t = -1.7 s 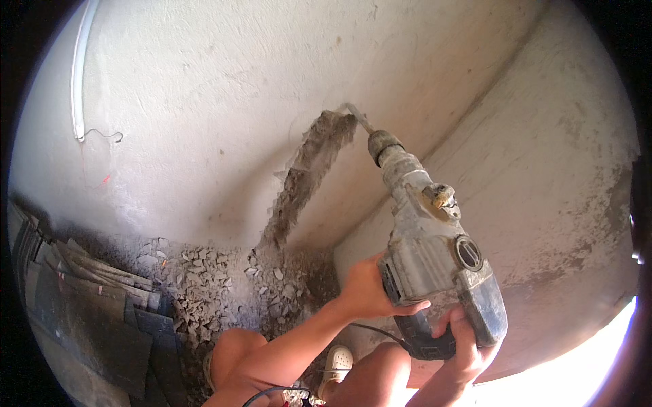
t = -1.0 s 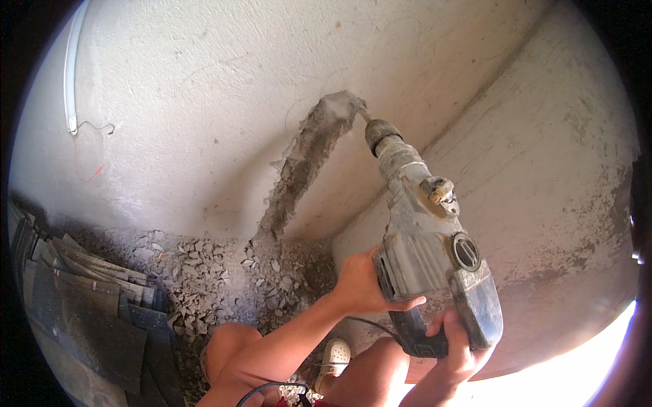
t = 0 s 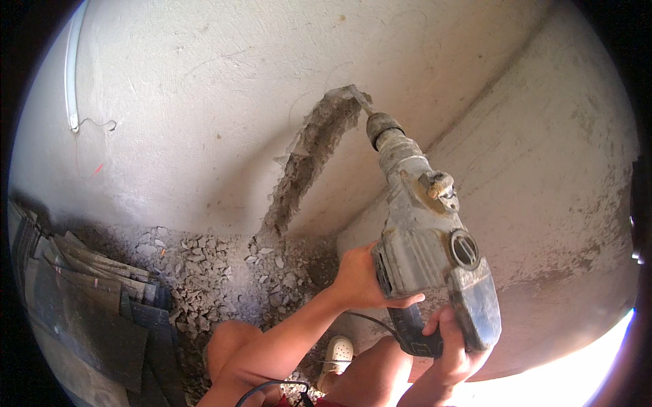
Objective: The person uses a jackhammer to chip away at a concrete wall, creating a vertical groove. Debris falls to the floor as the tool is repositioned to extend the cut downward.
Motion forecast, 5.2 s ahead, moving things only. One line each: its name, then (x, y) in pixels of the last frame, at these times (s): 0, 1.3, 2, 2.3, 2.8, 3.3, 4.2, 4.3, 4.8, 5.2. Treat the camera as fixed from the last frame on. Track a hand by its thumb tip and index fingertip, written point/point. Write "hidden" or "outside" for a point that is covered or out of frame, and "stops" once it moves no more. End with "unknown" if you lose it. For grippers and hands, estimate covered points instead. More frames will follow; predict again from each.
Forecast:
dusty gray and black jackhammer: (427, 236) (425, 213) (433, 198) (431, 204) (389, 192) (436, 228) (439, 227) (430, 233) stops
left hand: (420, 299)/(408, 246) (425, 284)/(412, 237) (442, 271)/(427, 235) (435, 273)/(424, 232) (339, 272)/(317, 231) (395, 318)/(372, 273) (455, 258)/(416, 250) (447, 265)/(409, 257) (441, 274)/(406, 269) (455, 271)/(406, 269)
right hand: (446, 316)/(444, 306) (453, 292)/(445, 295) (472, 262)/(472, 257) (454, 278)/(453, 267) (400, 313)/(418, 272) (482, 332)/(395, 283) (342, 212)/(339, 233) (323, 229)/(320, 245) (319, 249)/(323, 266) (321, 253)/(325, 269)

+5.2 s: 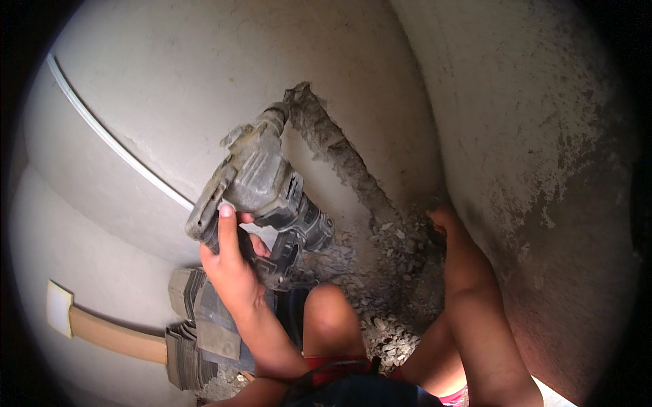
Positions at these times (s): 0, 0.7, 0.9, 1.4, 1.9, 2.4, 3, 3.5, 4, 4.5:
dusty gray and black jackhammer: (257, 180) (258, 180) (260, 179) (257, 183) (259, 179) (261, 178) (261, 180) (261, 182) (252, 189) (239, 183)
left hand: (223, 205)/(235, 211) (222, 209)/(235, 212) (224, 207)/(238, 211) (218, 211)/(234, 215) (222, 208)/(237, 213) (225, 205)/(238, 211) (224, 205)/(238, 213) (228, 205)/(241, 214) (252, 209)/(261, 214) (228, 267)/(268, 217)
right hand: (426, 209)/(434, 225) (424, 212)/(433, 228) (426, 213)/(433, 226) (423, 214)/(433, 229) (426, 213)/(436, 227) (426, 211)/(436, 227) (424, 211)/(434, 225) (424, 210)/(433, 225) (381, 133)/(397, 143) (249, 275)/(269, 226)

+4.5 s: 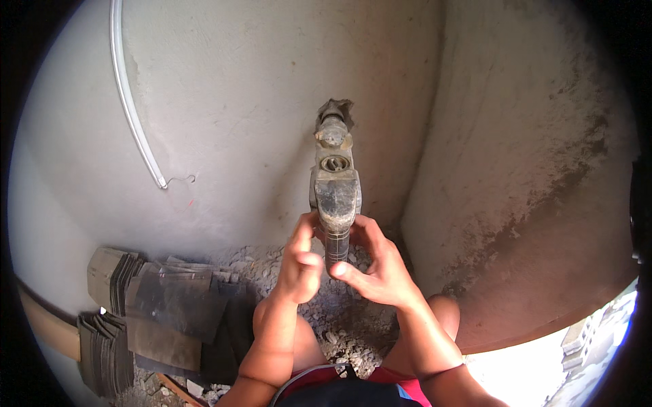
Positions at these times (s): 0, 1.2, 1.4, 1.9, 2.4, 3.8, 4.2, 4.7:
dusty gray and black jackhammer: (334, 173) (355, 182) (352, 175) (370, 205) (369, 189) (378, 115) (367, 113) (357, 124)
left hand: (318, 254)/(329, 213) (371, 231)/(364, 201) (369, 224)/(364, 195) (377, 262)/(374, 228) (379, 243)/(375, 218) (400, 137)/(399, 139) (394, 129)/(395, 130) (337, 172)/(334, 191)
right hand: (332, 265)/(343, 221) (345, 241)/(353, 213) (342, 228)/(349, 208) (369, 283)/(367, 270) (370, 251)/(367, 244) (362, 71)/(370, 88) (348, 67)/(357, 90) (354, 73)/(368, 87)

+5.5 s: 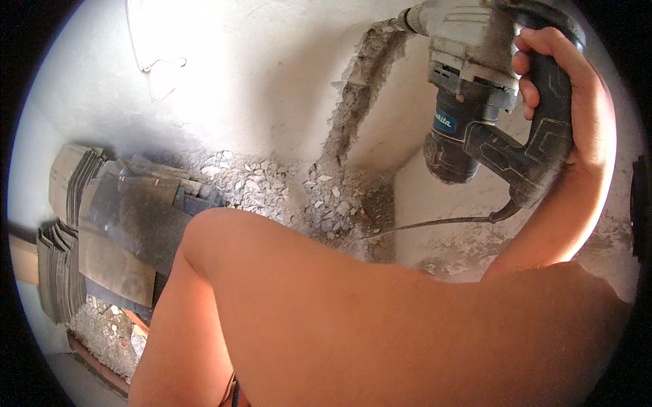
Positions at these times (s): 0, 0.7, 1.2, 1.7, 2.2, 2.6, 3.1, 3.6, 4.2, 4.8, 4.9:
dusty gray and black jackhammer: (479, 76) (485, 63) (489, 61) (483, 66) (485, 68) (485, 69) (482, 65) (463, 60) (458, 67) (438, 104) (437, 116)
left hand: (458, 384)/(442, 362) (455, 380)/(445, 353) (420, 83)/(419, 88) (490, 105)/(476, 100) (483, 100)/(467, 91) (484, 95)/(475, 88) (481, 92)/(472, 86) (477, 93)/(468, 85) (473, 100)/(463, 90) (442, 162)/(440, 124) (438, 170)/(440, 141)
right hand: (529, 35)/(520, 42) (524, 35)/(513, 57) (523, 25)/(516, 49) (523, 12)/(519, 38) (520, 39)/(517, 42) (526, 32)/(522, 46) (526, 20)/(519, 33) outside/(482, 11) outside/(489, 31) (446, 118)/(447, 133) (454, 125)/(450, 137)

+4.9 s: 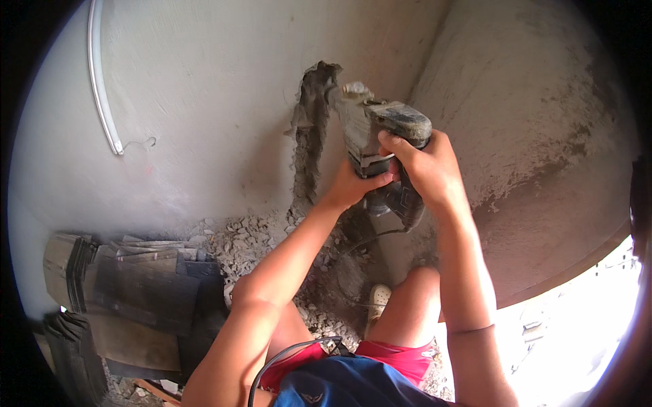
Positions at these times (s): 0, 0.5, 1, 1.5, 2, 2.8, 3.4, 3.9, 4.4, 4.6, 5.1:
dusty gray and black jackhammer: (375, 134) (372, 172) (371, 175) (345, 186) (334, 195) (335, 192) (336, 189) (341, 188) (342, 191) (347, 190) (352, 189)
left hand: (391, 176)/(386, 152) (378, 226)/(369, 179) (373, 232)/(364, 175) (334, 226)/(323, 192) (322, 234)/(300, 197) (322, 233)/(298, 196) (323, 233)/(295, 195) (326, 229)/(302, 192) (333, 226)/(307, 190) (336, 228)/(315, 194) (334, 232)/(330, 191)
right hand: (386, 137)/(388, 147) (392, 220)/(394, 209) (384, 231)/(385, 220) (375, 226)/(369, 218) (362, 222)/(354, 229) (361, 227)/(354, 231) (361, 225)/(353, 231) (365, 222)/(360, 223) (366, 216)/(360, 219) (372, 223)/(369, 222) (365, 234)/(362, 230)

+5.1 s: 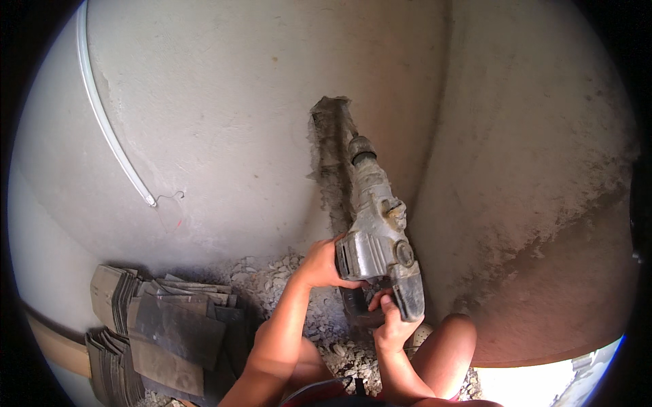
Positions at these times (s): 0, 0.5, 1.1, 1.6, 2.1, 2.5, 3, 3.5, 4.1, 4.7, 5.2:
dusty gray and black jackhammer: (378, 239) (376, 243) (383, 238) (390, 234) (400, 224) (396, 223) (387, 255) (336, 245) (313, 235) (376, 239) (372, 252)
left hand: (361, 286)/(357, 238) (358, 281)/(357, 236) (374, 281)/(370, 240) (391, 282)/(383, 241) (401, 272)/(391, 230) (399, 274)/(391, 235) (383, 300)/(375, 260) unknown
right hand: (386, 296)/(384, 291) (373, 293)/(373, 292) (384, 291)/(385, 288) (390, 290)/(395, 285) (409, 267)/(408, 272) (406, 268)/(403, 273) (389, 312)/(387, 309) (312, 292)/(340, 274) (290, 309)/(302, 283) (372, 298)/(374, 290) (370, 316)/(373, 299)

